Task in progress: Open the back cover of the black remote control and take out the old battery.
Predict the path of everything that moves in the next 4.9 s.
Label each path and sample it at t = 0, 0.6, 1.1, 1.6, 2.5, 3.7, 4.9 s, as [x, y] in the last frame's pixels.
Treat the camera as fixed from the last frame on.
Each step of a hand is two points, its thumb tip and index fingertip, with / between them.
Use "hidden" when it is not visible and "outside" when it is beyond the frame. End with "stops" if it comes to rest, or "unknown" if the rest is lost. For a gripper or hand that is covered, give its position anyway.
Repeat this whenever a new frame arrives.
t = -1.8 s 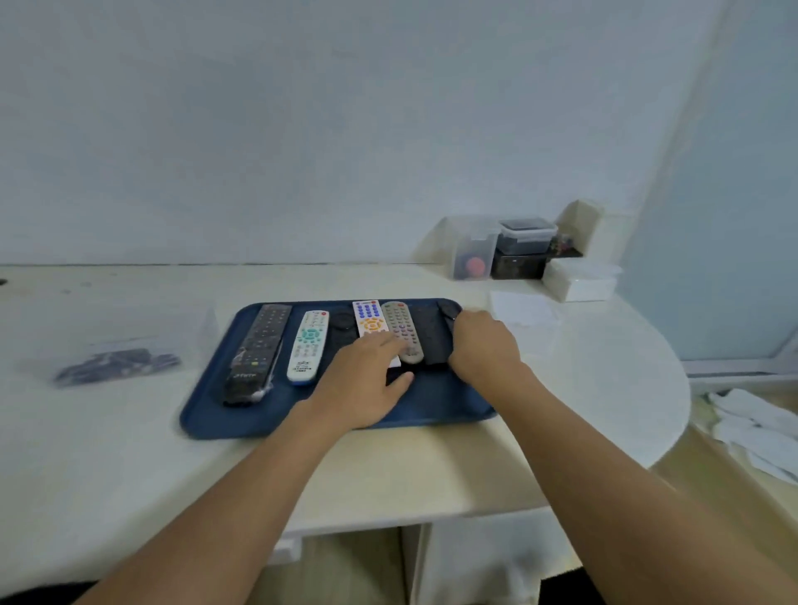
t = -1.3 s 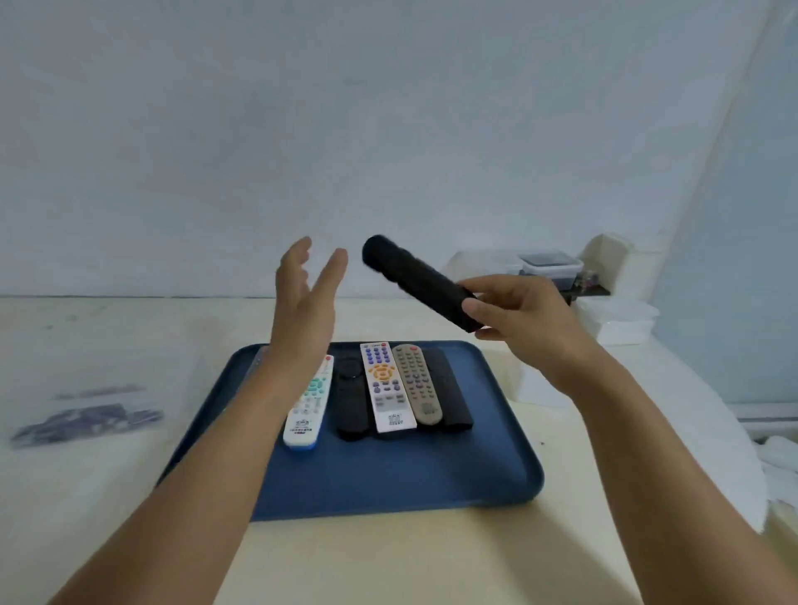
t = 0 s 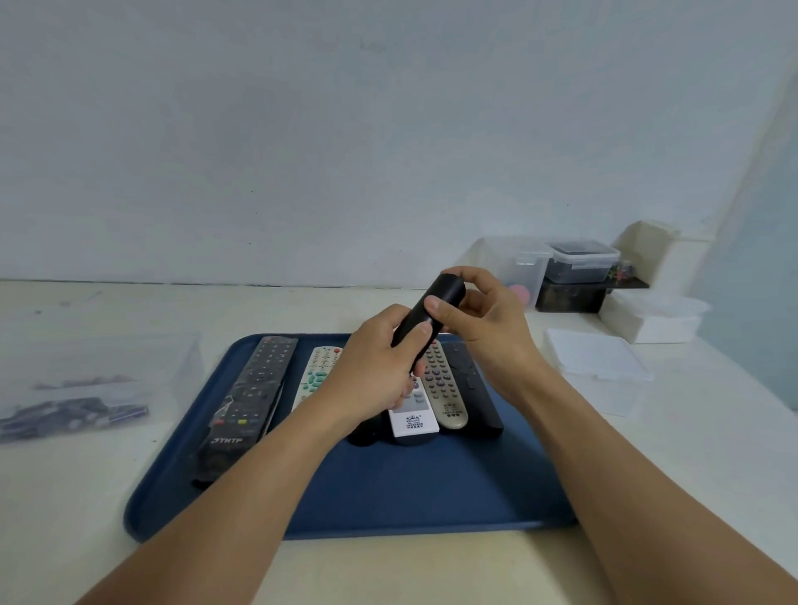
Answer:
slim black remote control: [419, 324] [422, 319] [387, 325] [391, 339] [404, 348] [409, 324] [407, 338]
black remote back cover: [434, 304] [436, 300] [455, 313] [445, 333] stops
black and gold battery: hidden hidden [398, 288] [407, 298] [420, 304] [422, 303] [469, 291]
black and gold battery: hidden hidden [389, 285] [398, 295] [413, 302] hidden [421, 298]
left hand: [427, 321]/[430, 334] [429, 306]/[435, 322] [388, 310]/[403, 319] [401, 314]/[409, 325] [410, 312]/[424, 326] [415, 313]/[427, 336] [411, 300]/[425, 320]
right hand: [427, 303]/[440, 280] [443, 282]/[445, 273] [473, 304]/[480, 315] [470, 336]/[474, 333] [432, 298]/[430, 290] [439, 289]/[429, 294] [473, 287]/[462, 269]

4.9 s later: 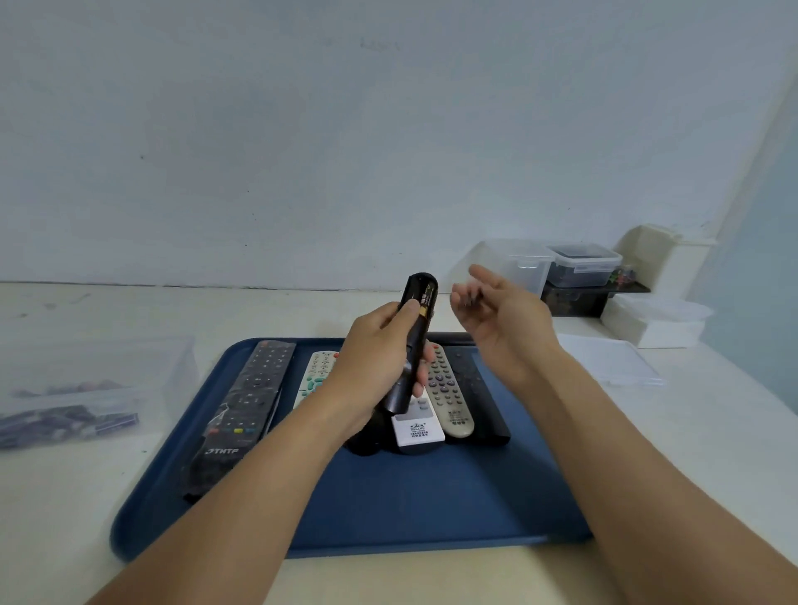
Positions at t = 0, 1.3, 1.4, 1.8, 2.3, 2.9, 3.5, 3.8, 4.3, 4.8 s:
slim black remote control: [410, 343] [385, 295] [384, 293] [384, 293] [379, 291] [385, 284] [387, 291] [382, 289] [383, 292] [393, 298]
black and gold battery: [474, 294] hidden hidden [422, 328] [420, 332] [432, 320] [424, 324] [418, 325] [426, 320] [426, 320]
black and gold battery: [425, 302] [383, 331] [383, 331] [385, 327] [388, 323] [391, 318] hidden hidden hidden hidden
left hand: [415, 304]/[430, 324] [376, 293]/[397, 277] [377, 291]/[396, 274] [379, 288]/[396, 268] [371, 290]/[391, 273] [377, 284]/[388, 262] [380, 296]/[392, 274] [376, 294]/[387, 264] [379, 296]/[386, 264] [387, 301]/[400, 267]
right hand: [477, 291]/[466, 272] [395, 318]/[384, 312] [394, 315]/[381, 307] [388, 311]/[383, 320] [384, 310]/[385, 313] [396, 298]/[395, 300] [396, 309]/[386, 311] [395, 310]/[380, 315] [393, 310]/[382, 314] [405, 316]/[401, 321]

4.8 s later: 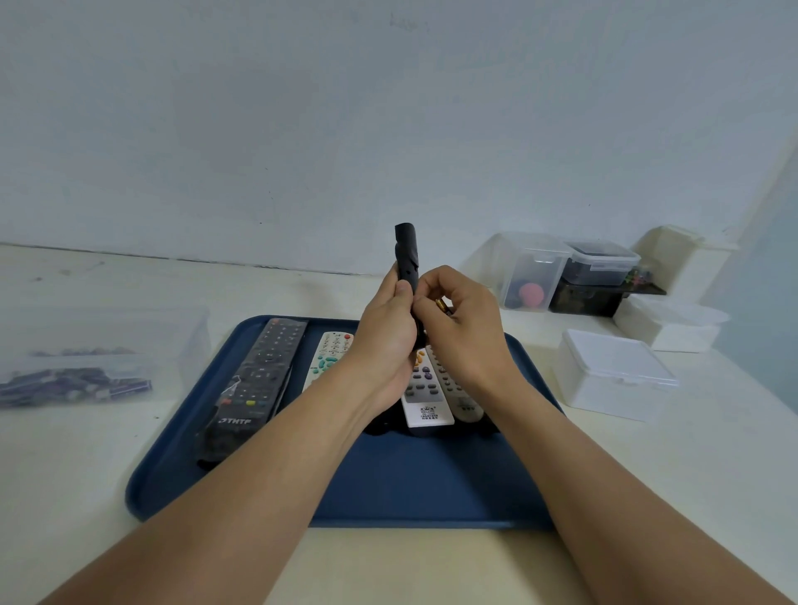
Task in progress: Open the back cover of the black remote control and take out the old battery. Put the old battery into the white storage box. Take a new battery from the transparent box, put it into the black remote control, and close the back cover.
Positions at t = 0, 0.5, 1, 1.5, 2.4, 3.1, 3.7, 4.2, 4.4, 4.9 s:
slim black remote control: [409, 282] [408, 284] [475, 310] [558, 335] [606, 360] [585, 363] [443, 291] outside outside outside
black and gold battery: [443, 306] [459, 300] hidden hidden hidden hidden hidden hidden hidden hidden
white lidded storage box: [616, 374] [616, 374] [616, 374] [629, 378] [712, 410] [670, 404] [654, 411] hidden hidden hidden
transparent battery box: [92, 361] [92, 361] [92, 361] [92, 361] [92, 361] [92, 361] [92, 361] [92, 361] [92, 361] [5, 353]
left hand: [404, 285]/[418, 251] [399, 281]/[413, 257] [518, 324]/[504, 314] [613, 347]/[581, 340] [677, 448]/[616, 381] [659, 431]/[599, 342] [486, 285]/[481, 279] outside outside outside/[6, 312]
right hand: [421, 300]/[417, 305] [457, 279]/[452, 272] [588, 258]/[632, 304] [612, 379]/[641, 356] [734, 308]/[748, 335] [646, 376]/[623, 366] [505, 279]/[526, 329] [132, 368]/[141, 290] [88, 389]/[109, 303] [99, 352]/[103, 310]

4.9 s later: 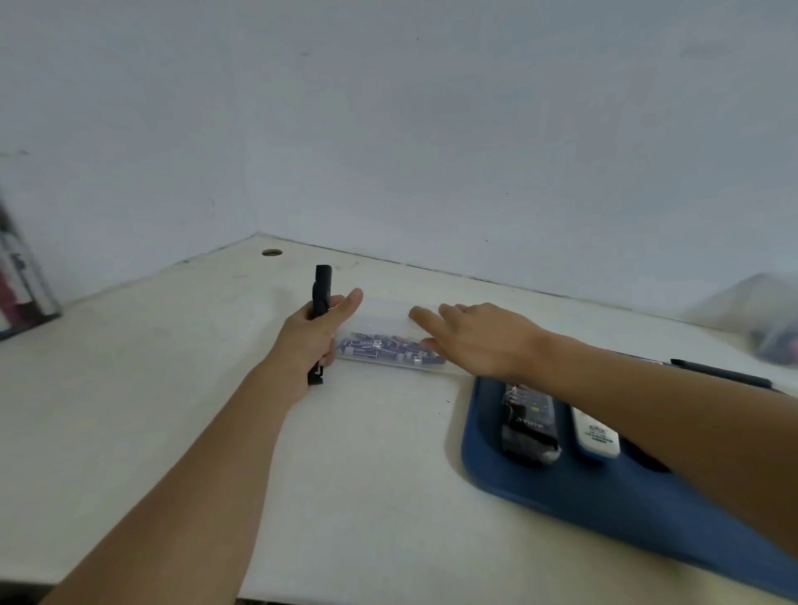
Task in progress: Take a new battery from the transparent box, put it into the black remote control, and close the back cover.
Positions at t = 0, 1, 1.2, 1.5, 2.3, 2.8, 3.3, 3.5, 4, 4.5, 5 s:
slim black remote control: [319, 319] [320, 323] [327, 321] [332, 318] [336, 314] [340, 315] [306, 304] [385, 288] [617, 330] [628, 319] [637, 320]
transparent battery box: [391, 336] [414, 343] [414, 343] [415, 342] [417, 335] [415, 339] stops
red and silver battery: hidden [432, 332] [432, 332] hidden hidden hidden [442, 306] [498, 297] [675, 337] [688, 343] [671, 357]
red and silver battery: hidden [410, 332] [410, 332] hidden hidden hidden [448, 275] [510, 265] [702, 303] [706, 310] [672, 327]
left hand: [360, 289]/[349, 300] [374, 368]/[360, 299] [373, 372]/[358, 289] [374, 377]/[365, 285] [379, 372]/[363, 283] [381, 367]/[363, 295] [352, 300]/[325, 281] [390, 250]/[422, 272] [633, 323]/[647, 322] [647, 322]/[663, 324] [663, 333]/[675, 333]
right hand: [422, 343]/[413, 308] [454, 227]/[501, 241] [449, 252]/[464, 275] [425, 329]/[443, 337] [470, 329]/[466, 322] [454, 322]/[444, 326] [446, 298]/[444, 291] [503, 286]/[496, 280] [683, 324]/[672, 315] [685, 326]/[679, 313] [661, 340]/[651, 321]

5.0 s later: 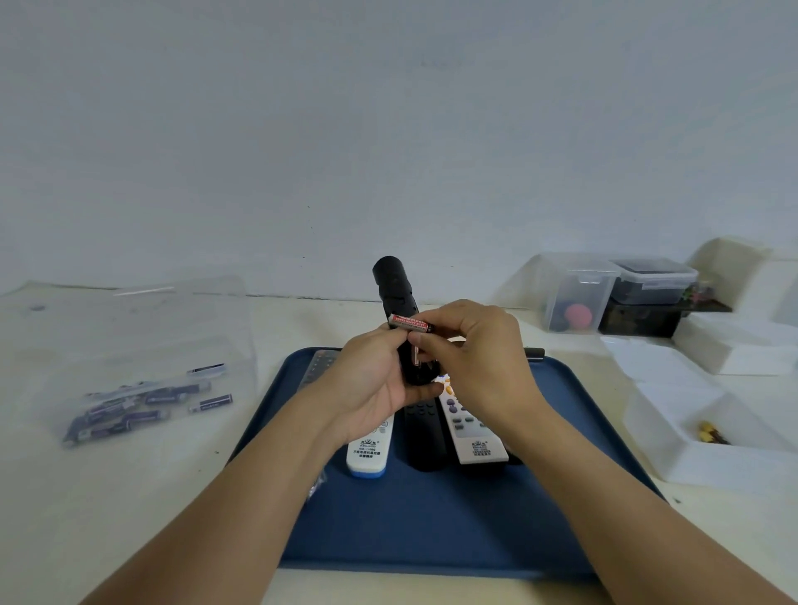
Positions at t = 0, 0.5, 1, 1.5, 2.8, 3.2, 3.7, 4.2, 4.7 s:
slim black remote control: [404, 319] [402, 325] [403, 330] [395, 328] [395, 305] [393, 313] [393, 313] [410, 312] [401, 318]
red and silver battery: [416, 353] [415, 356] [411, 359] [400, 358] [400, 337] [407, 343] [409, 353] [419, 355] [411, 347]
red and silver battery: [410, 323] [411, 322] [412, 330] [430, 324] [426, 353] [435, 329] [432, 341] [429, 352] [425, 351]
left hand: [423, 329]/[442, 325] [423, 326]/[447, 325] [423, 334]/[448, 333] [401, 334]/[417, 333] [425, 327]/[415, 307] [404, 325]/[420, 314] [406, 336]/[419, 315] [416, 334]/[430, 309] [424, 340]/[425, 315]
right hand: [416, 337]/[400, 320] [414, 333]/[404, 333] [410, 342]/[404, 335] [432, 335]/[423, 362] [427, 358]/[420, 320] [425, 334]/[436, 328] [413, 360]/[415, 361] [428, 365]/[433, 342] [535, 349]/[517, 320]

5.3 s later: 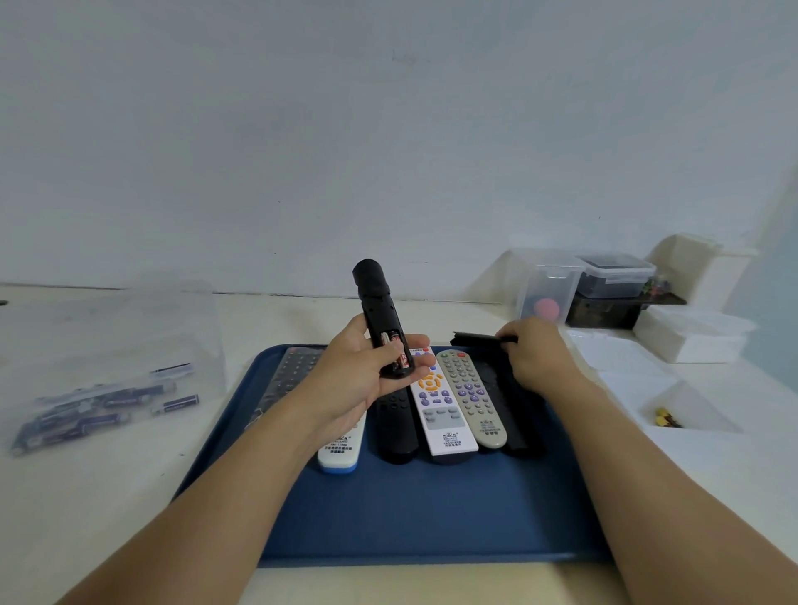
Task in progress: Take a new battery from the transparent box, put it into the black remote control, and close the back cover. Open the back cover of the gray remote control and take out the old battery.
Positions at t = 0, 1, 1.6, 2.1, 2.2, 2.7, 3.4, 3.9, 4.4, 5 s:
slim black remote control: [383, 319] [379, 324] [362, 297] [364, 293] [367, 297] [381, 302] [426, 308] [425, 315] [424, 330] [449, 336]
black remote back cover: [481, 341] [486, 292] [305, 290] [319, 292] [326, 296] [354, 297] [381, 261] [409, 286] [448, 332] hidden
left hand: [403, 342]/[407, 319] [400, 345]/[401, 323] [355, 305]/[379, 284] [352, 298]/[382, 296] [358, 301]/[388, 293] [373, 305]/[398, 283] [409, 324]/[439, 293] [403, 315]/[440, 310] [437, 360]/[434, 320] [479, 396]/[458, 333]
right hand: [512, 348]/[500, 341] [513, 305]/[509, 308] [389, 345]/[385, 338] [388, 359]/[372, 343] [384, 366]/[373, 338] [378, 380]/[379, 298] [405, 371]/[443, 229] [394, 386]/[456, 231] [425, 309]/[439, 271] [436, 333]/[436, 307]

